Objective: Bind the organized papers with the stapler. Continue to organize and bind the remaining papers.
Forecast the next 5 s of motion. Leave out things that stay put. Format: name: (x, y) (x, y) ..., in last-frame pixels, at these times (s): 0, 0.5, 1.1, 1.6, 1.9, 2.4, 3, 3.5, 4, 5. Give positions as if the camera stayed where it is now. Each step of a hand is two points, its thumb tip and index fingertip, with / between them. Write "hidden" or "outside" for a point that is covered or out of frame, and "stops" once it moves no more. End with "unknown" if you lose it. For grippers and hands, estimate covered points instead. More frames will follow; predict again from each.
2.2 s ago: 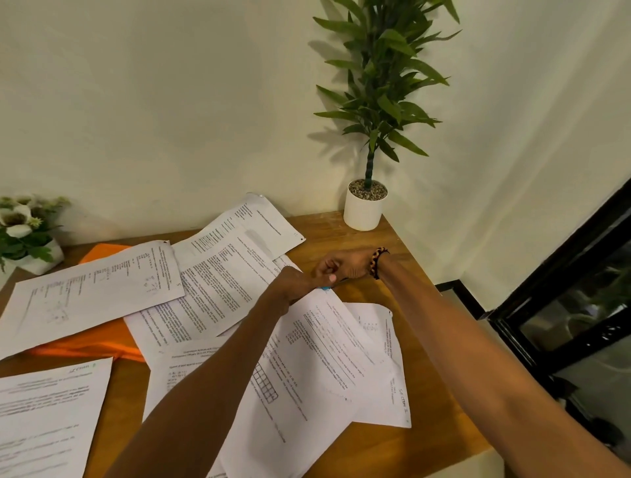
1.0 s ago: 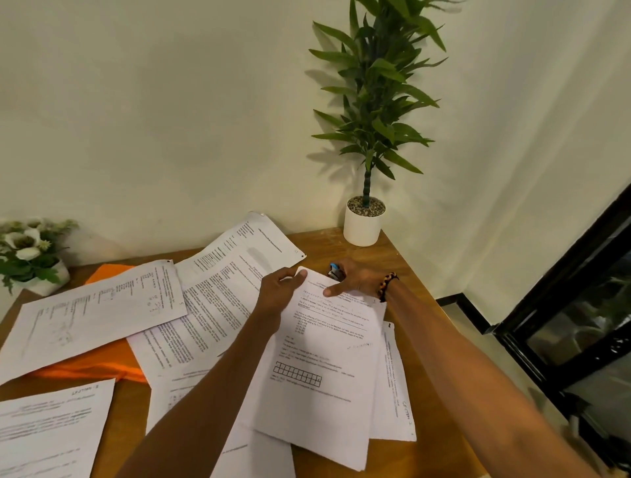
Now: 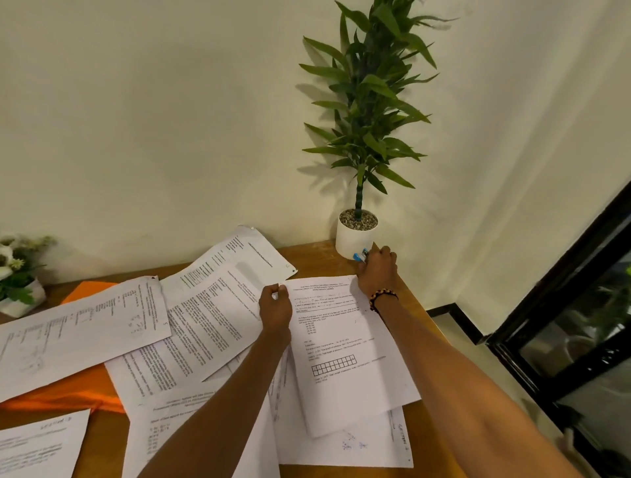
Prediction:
blue and silver stapler: (361, 257) (348, 279) (353, 284) (357, 287) stops
paper packet with grid diagram: (345, 353) (359, 325) (377, 319) (371, 318) stops
printed paper with lists and scribbles: (79, 333) (79, 333) (79, 333) (79, 333) (79, 333) (79, 333) (79, 333) (79, 333) (79, 333) (65, 344)
left hand: (282, 286)/(284, 287) (304, 279)/(291, 274) (294, 287)/(285, 275) (274, 306)/(272, 293) (242, 319)/(246, 305) (229, 336)/(219, 315) (219, 379)/(215, 349) (75, 412)/(62, 393) (76, 432)/(31, 390) (114, 389)/(96, 364)
right hand: (363, 267)/(370, 261) (352, 281)/(357, 278) (307, 298)/(320, 283) (305, 333)/(307, 311) (295, 342)/(301, 319) (254, 363)/(267, 325) (225, 375)/(245, 349) (158, 402)/(172, 357) (117, 433)/(88, 400) (158, 358)/(171, 340)

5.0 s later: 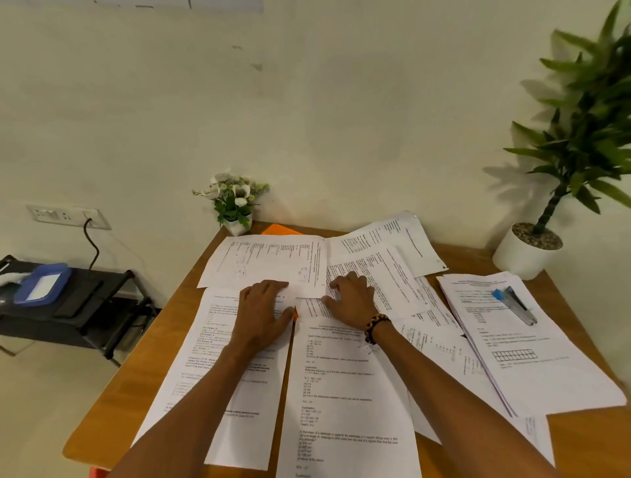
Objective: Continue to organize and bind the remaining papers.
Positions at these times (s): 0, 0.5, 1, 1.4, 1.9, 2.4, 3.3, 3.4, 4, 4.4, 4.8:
printed paper with lists and scribbles: (266, 263) (288, 254) (369, 273) (382, 271) stops
printed form papers with table: (392, 241) (392, 241) (392, 241) (392, 241) (392, 241) (399, 235) (404, 250) (395, 273) (344, 353) (344, 371) (347, 372)
left hand: (294, 307)/(284, 284) (299, 287)/(289, 259) (349, 270)/(345, 244) (372, 301)/(376, 288) (394, 305)/(395, 294) (393, 299)/(393, 295) (343, 220)/(334, 212) (338, 211)/(331, 213) (367, 275)/(365, 266) (363, 292)/(360, 282) (363, 293)/(361, 283)
right hand: (324, 298)/(332, 288) (342, 263)/(341, 260) (413, 269)/(413, 256) (405, 289)/(409, 285) (421, 271)/(433, 258) (428, 263)/(443, 247) (468, 204)/(465, 208) (450, 222)/(450, 229) (394, 270)/(390, 281) (427, 293)/(430, 293) (405, 300)/(417, 301)

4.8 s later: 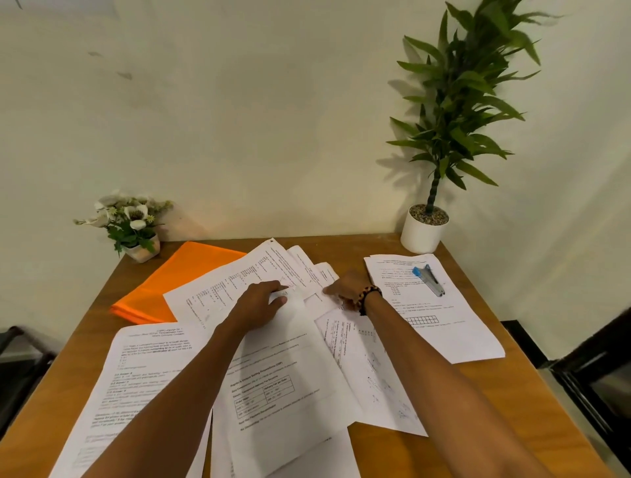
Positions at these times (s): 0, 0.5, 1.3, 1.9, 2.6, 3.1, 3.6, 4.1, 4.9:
printed paper with lists and scribbles: (232, 284) (232, 284) (232, 284) (232, 284) (232, 284) (232, 284) (192, 309) (249, 282) (273, 269)
printed form papers with table: (279, 379) (281, 381) (288, 373) (335, 323) (300, 321) (149, 434) outside outside (123, 452)
densely printed sheet: (308, 274) (312, 279) (355, 253) hidden hidden hidden hidden hidden hidden
printed sheet with paragraphs: (128, 389) (128, 389) (128, 389) (128, 389) (128, 389) (128, 389) (128, 389) (128, 389) (150, 334)
left hand: (286, 297)/(283, 286) (284, 297)/(282, 286) (286, 294)/(282, 285) (307, 239)/(299, 248) (271, 239)/(273, 234) (183, 321)/(185, 322) (158, 362)/(157, 362) (158, 365)/(166, 361) (169, 332)/(167, 283)
right hand: (325, 295)/(335, 294) (325, 290)/(332, 276) (384, 192)/(379, 186) (318, 221)/(315, 233) (286, 258)/(290, 257) (221, 303)/(235, 317) (217, 352)/(224, 314) (223, 306)/(232, 296) (196, 308)/(207, 313)

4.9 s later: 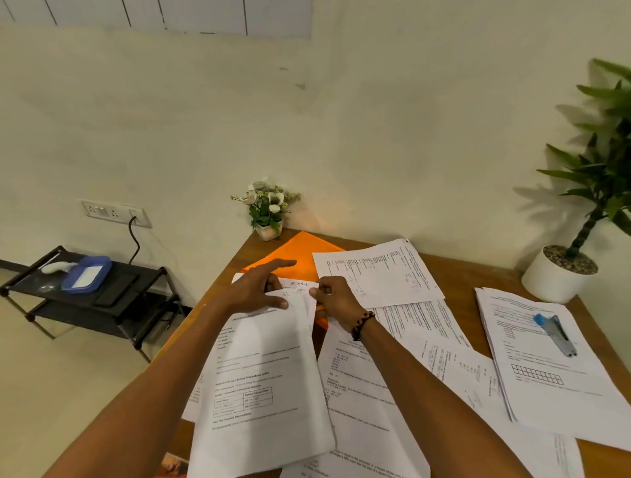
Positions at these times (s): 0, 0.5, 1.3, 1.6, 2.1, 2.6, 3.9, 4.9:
printed form papers with table: (261, 384) (277, 343) (333, 337) (351, 368) (356, 390) (357, 392) (410, 341) (400, 262)
densely printed sheet: (424, 321) (424, 321) (424, 321) (424, 321) (424, 321) (442, 325) hidden hidden
left hand: (288, 304)/(294, 262) (292, 268)/(287, 264) (356, 260)/(355, 254) (386, 293)/(382, 283) (396, 320)/(389, 308) (397, 322)/(390, 303) (409, 262)/(416, 253) (363, 226)/(355, 216)
right hand: (310, 290)/(320, 296) (287, 300)/(291, 290) (351, 299)/(352, 287) (429, 298)/(423, 317) (423, 355)/(422, 347) (431, 341)/(463, 330) (415, 256)/(425, 245) (416, 248)/(419, 224)

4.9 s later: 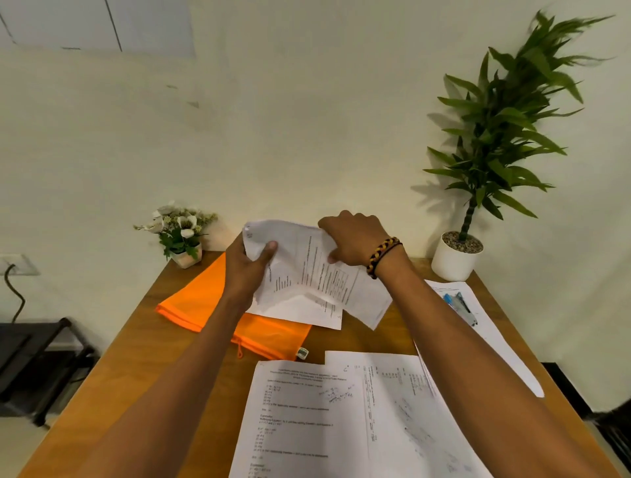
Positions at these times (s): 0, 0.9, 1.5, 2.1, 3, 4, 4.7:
printed form papers with table: (315, 271) (309, 280) (304, 282) (308, 276) (325, 280) (336, 343) (332, 265)
left hand: (275, 241)/(267, 232) (279, 272)/(277, 264) (268, 274)/(268, 266) (283, 292)/(278, 277) (263, 285)/(264, 286) (285, 293)/(286, 295) (305, 236)/(310, 242)
right hand: (328, 255)/(328, 231) (348, 271)/(340, 249) (344, 265)/(353, 254) (345, 278)/(353, 264) (360, 298)/(374, 282) (356, 287)/(350, 281) (356, 248)/(354, 239)

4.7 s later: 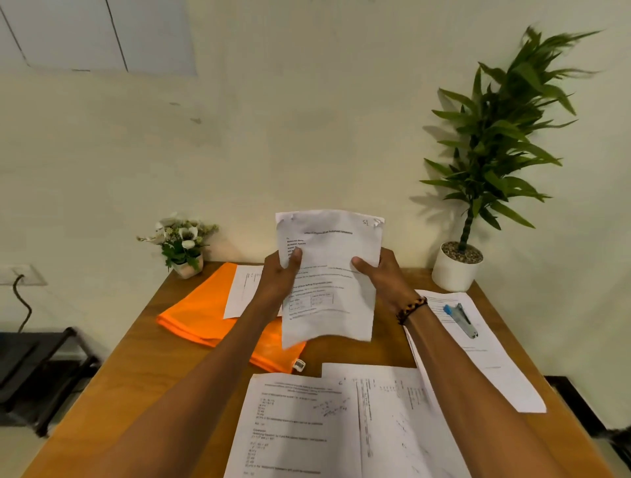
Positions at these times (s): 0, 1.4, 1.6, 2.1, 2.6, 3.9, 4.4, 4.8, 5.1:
blue and silver stapler: (460, 319) (460, 319) (460, 319) (460, 319) (460, 319) (453, 310) (405, 302) (396, 308) (395, 309)
printed form papers with table: (328, 276) (322, 366) (325, 388) (333, 390) (339, 387) (343, 375) (326, 363) (321, 363) (313, 362)
left hand: (300, 247)/(306, 253) (300, 290)/(309, 296) (317, 301)/(326, 306) (342, 309)/(347, 312) (359, 303)/(353, 315) (384, 308)/(379, 315) (376, 305)/(373, 310) (372, 307)/(369, 312) (371, 313)/(368, 316)
right hand: (352, 259)/(349, 250) (355, 321)/(363, 299) (367, 302)/(362, 292) (359, 307)/(362, 296) (373, 310)/(376, 308) (458, 321)/(469, 314) (404, 300)/(402, 303) (385, 318)/(393, 298) (392, 313)/(389, 308)

